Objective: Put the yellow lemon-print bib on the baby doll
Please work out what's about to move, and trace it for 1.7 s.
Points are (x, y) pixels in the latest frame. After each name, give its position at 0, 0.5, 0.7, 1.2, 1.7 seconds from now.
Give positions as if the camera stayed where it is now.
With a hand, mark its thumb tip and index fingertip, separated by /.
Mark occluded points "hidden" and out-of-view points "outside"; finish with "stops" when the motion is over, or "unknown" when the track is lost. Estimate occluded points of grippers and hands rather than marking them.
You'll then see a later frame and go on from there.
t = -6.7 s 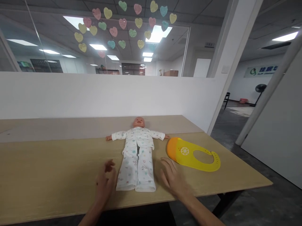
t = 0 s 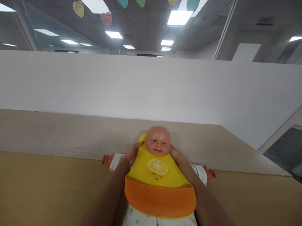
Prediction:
left hand: (146, 143)/(152, 142) (149, 148)/(151, 146) (148, 148)/(150, 142) (145, 148)/(146, 139) (145, 150)/(145, 137)

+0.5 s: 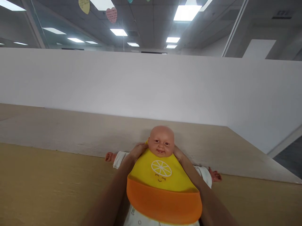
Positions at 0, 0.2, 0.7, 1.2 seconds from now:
left hand: (152, 147)/(154, 146) (150, 148)/(152, 141) (148, 147)/(148, 138) (147, 149)/(147, 136)

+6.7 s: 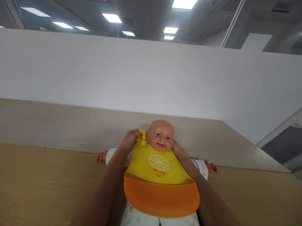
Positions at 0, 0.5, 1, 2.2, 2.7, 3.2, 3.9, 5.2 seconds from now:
yellow lemon-print bib: (159, 173) (159, 174) (159, 174) (155, 171) (155, 170) (154, 168) (153, 164) (155, 161)
baby doll in white pajamas: (159, 220) (162, 222) (164, 223) (160, 216) (158, 213) (157, 209) stops
left hand: (144, 134)/(141, 137) (149, 137)/(149, 131) (146, 134)/(150, 135) (140, 136)/(144, 135) (140, 139)/(144, 138) (140, 139)/(143, 141) (142, 141)/(143, 138) (110, 169)/(118, 159)

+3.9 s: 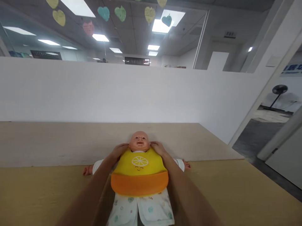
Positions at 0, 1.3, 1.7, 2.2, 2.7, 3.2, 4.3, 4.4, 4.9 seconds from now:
left hand: (129, 148)/(130, 146) (100, 176)/(107, 167) (97, 174)/(104, 166) (95, 220)/(102, 204) unknown
right hand: (151, 145)/(149, 144) (176, 172)/(171, 163) (179, 170)/(174, 162) (176, 209)/(174, 188) outside/(177, 224) outside outside outside/(175, 221) (167, 215)/(162, 200)

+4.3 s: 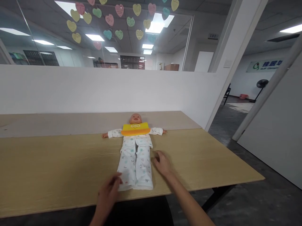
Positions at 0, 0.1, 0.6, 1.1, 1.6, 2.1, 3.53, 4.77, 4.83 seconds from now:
left hand: (118, 179)/(121, 177) (114, 166)/(116, 166) (122, 152)/(121, 152) (121, 150)/(121, 149) stops
right hand: (156, 159)/(154, 153) (155, 156)/(154, 150) (150, 148)/(149, 144) (149, 147)/(148, 143) (150, 149)/(149, 145) stops

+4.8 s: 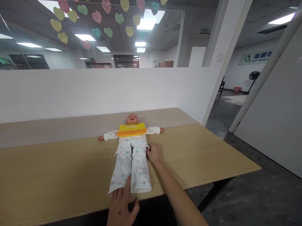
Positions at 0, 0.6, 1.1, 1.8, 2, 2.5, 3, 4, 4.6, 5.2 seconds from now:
left hand: (132, 198)/(130, 178) (135, 201)/(134, 181) (141, 213)/(148, 197) (143, 206)/(148, 190) (145, 203)/(146, 187) (147, 207)/(148, 188) (122, 211)/(126, 195) (125, 203)/(126, 193) (117, 156)/(115, 156) (114, 153)/(114, 156)

